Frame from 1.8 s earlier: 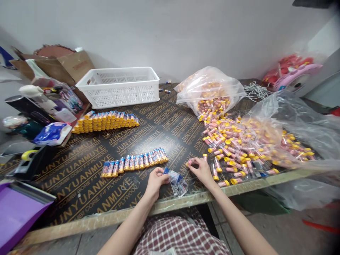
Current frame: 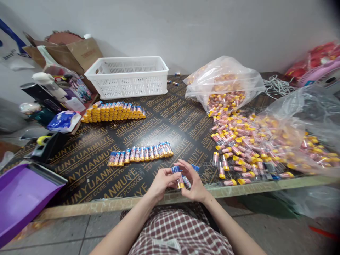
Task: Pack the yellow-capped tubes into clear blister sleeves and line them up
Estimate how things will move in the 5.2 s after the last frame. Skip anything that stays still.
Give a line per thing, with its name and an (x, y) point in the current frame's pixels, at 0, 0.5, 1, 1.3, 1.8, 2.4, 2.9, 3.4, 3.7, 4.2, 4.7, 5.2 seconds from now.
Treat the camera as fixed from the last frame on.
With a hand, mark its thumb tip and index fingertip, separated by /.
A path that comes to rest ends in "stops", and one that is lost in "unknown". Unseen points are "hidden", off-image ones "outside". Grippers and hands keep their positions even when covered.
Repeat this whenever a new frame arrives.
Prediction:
pink tube with yellow cap: (179, 179) (180, 179) (163, 158) (157, 150) hidden hidden hidden hidden hidden hidden hidden hidden
clear sleeve with blue top: (178, 176) (179, 176) (162, 156) (157, 148) hidden hidden hidden hidden hidden hidden hidden hidden
pink tube with yellow cap: (215, 159) (215, 159) (215, 159) (215, 159) (215, 155) (194, 163) (175, 171) (171, 179) (177, 183) (179, 182) (150, 151) hidden
clear sleeve with blue top: hidden hidden (194, 171) (194, 171) (194, 171) (171, 164) (165, 163) (172, 174) (178, 178) (180, 179) (150, 149) hidden
left hand: (182, 174)/(182, 175) (181, 173)/(181, 177) (168, 156)/(162, 157) (163, 145)/(156, 144) (196, 170)/(193, 165) (171, 163)/(169, 164) (161, 158)/(161, 163) (176, 171)/(176, 170) (180, 175)/(182, 178) (182, 176)/(183, 179) (158, 150)/(151, 145) (175, 165)/(171, 167)
right hand: (183, 188)/(180, 161) (183, 187)/(182, 161) (184, 174)/(190, 153) (203, 164)/(201, 157) (210, 154)/(213, 148) (198, 169)/(198, 163) (185, 180)/(180, 172) (183, 184)/(182, 166) (185, 190)/(181, 164) (184, 191)/(184, 164) (188, 177)/(195, 156) (217, 165)/(221, 160)

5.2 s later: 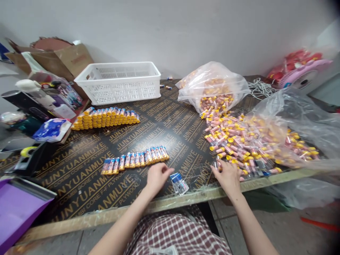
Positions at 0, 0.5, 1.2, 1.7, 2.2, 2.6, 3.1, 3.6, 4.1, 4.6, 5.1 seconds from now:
pink tube with yellow cap: (218, 166) (205, 172) (186, 171) (183, 176) (175, 181) (179, 189) (180, 188) (179, 188) (152, 166) (145, 156) hidden
clear sleeve with blue top: (178, 183) (178, 182) (171, 171) (167, 170) (168, 173) (178, 184) (178, 185) (178, 185) (151, 163) (144, 155) hidden
pink tube with yellow cap: (217, 164) (217, 164) (217, 164) (217, 164) (217, 164) (217, 164) (217, 164) (217, 164) (217, 164) (213, 165) (210, 166)
left hand: (171, 168)/(167, 171) (174, 177)/(176, 180) (171, 174)/(165, 169) (163, 165)/(162, 169) (172, 173)/(169, 168) (180, 181)/(182, 182) (182, 183)/(182, 184) (181, 181)/(181, 183) (158, 163)/(154, 163) (152, 153)/(148, 153) (174, 176)/(173, 178)
right hand: (212, 166)/(215, 161) (202, 171)/(200, 160) (191, 177)/(190, 171) (188, 183)/(185, 176) (183, 188)/(178, 176) (184, 195)/(180, 170) (183, 196)/(181, 169) (183, 196)/(182, 168) (182, 186)/(189, 160) (205, 166)/(206, 157) (212, 168)/(210, 159)

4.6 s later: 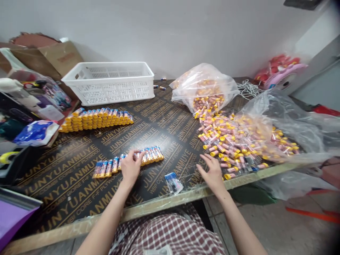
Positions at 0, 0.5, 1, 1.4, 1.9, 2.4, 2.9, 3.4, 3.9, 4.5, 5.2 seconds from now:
pink tube with yellow cap: (206, 163) (204, 164) (184, 167) (176, 171) (167, 177) (174, 186) (174, 186) (135, 163) hidden hidden hidden
clear sleeve with blue top: (173, 183) (173, 180) (169, 174) (162, 168) (162, 172) (173, 183) (173, 183) (135, 159) hidden hidden hidden
pink tube with yellow cap: hidden hidden hidden hidden hidden hidden hidden hidden (208, 149) (204, 145) (179, 168)
clear sleeve with blue top: hidden hidden hidden hidden hidden hidden hidden (172, 183) (172, 183) (173, 182) (163, 172)
left hand: (146, 154)/(142, 154) (169, 176)/(168, 178) (167, 173)/(163, 173) (159, 165)/(159, 168) (161, 166)/(160, 167) (176, 181)/(177, 182) (176, 181)/(175, 183) (143, 160)/(138, 163) (152, 161)/(149, 164) (170, 179)/(170, 179) (163, 173)/(160, 169)
right hand: (199, 165)/(200, 156) (206, 166)/(204, 157) (189, 171)/(186, 167) (184, 180)/(180, 172) (178, 185)/(171, 179) (179, 193)/(175, 167) (179, 194)/(177, 167) (183, 181)/(187, 158) (204, 154)/(202, 148) (204, 150)/(202, 147) (184, 174)/(184, 168)

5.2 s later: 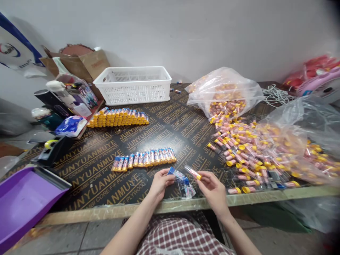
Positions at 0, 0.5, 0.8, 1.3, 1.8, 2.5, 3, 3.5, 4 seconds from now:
pink tube with yellow cap: (193, 173) (186, 181) (180, 182) (184, 188) (185, 188) (147, 161) hidden hidden hidden
clear sleeve with blue top: (176, 174) (173, 172) (174, 173) (183, 185) (184, 184) (146, 158) hidden hidden hidden
pink tube with yellow cap: (214, 148) (214, 148) (214, 148) (214, 148) (214, 148) (214, 148) (213, 149) (203, 166) (204, 173)
clear sleeve with blue top: hidden hidden hidden hidden hidden (184, 186) (184, 186) (185, 185) (181, 176)
left hand: (176, 175)/(172, 171) (168, 166)/(167, 171) (176, 172)/(172, 168) (186, 181)/(186, 184) (187, 182)/(186, 184) (154, 158)/(149, 161) (163, 162)/(160, 165) (181, 181)/(181, 182) (180, 175)/(175, 175)
right hand: (198, 179)/(198, 173) (192, 189)/(188, 182) (189, 190)/(182, 183) (189, 197)/(185, 170) (189, 197)/(188, 170) (193, 183)/(199, 161) (211, 152)/(212, 144) (199, 171)/(198, 160) (204, 180)/(201, 172)

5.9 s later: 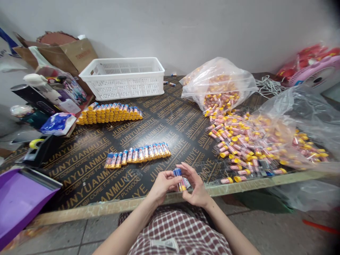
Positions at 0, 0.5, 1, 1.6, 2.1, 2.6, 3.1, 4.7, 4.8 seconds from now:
pink tube with yellow cap: (181, 181) (145, 160) (134, 155) hidden hidden hidden hidden hidden hidden
clear sleeve with blue top: (179, 178) (144, 156) (133, 154) hidden hidden hidden hidden hidden hidden
pink tube with yellow cap: (226, 180) (226, 180) (220, 177) (212, 172) (196, 167) (188, 171) (178, 176) (122, 158) (123, 157)
clear sleeve with blue top: hidden (179, 179) (179, 179) (182, 178) (177, 172) (171, 165) (172, 169) (123, 155) (124, 155)
left hand: (182, 178)/(182, 177) (151, 158)/(145, 160) (142, 151)/(138, 155) (176, 173)/(176, 176) (177, 170)/(170, 168) (168, 160)/(166, 165) (173, 166)/(171, 164) (127, 150)/(122, 156) (127, 149)/(123, 154)
right hand: (185, 191)/(183, 164) (188, 179)/(196, 155) (215, 175)/(211, 166) (212, 173)/(212, 175) (200, 173)/(197, 167) (194, 180)/(192, 174) (186, 184)/(180, 176) (216, 142)/(222, 139) unknown

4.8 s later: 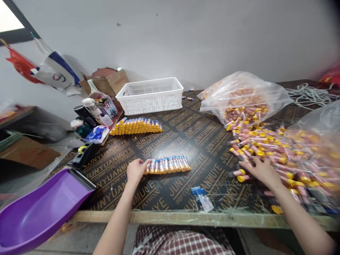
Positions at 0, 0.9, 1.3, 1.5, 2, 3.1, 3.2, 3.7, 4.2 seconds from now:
pink tube with yellow cap: hidden (197, 183) (211, 176) (215, 180) (206, 186) (204, 200) (204, 200) (203, 199) (165, 171)
clear sleeve with blue top: (201, 198) (202, 197) (202, 197) (193, 185) (188, 178) (203, 197) (202, 196) (201, 195) (163, 167)
left hand: (150, 159)/(145, 164) (194, 192)/(195, 193) (195, 192)/(191, 192) (194, 186)/(186, 181) (185, 173)/(185, 177) (208, 199)/(207, 195) (208, 199)/(207, 195) (207, 198)/(206, 194) (168, 170)/(163, 170)

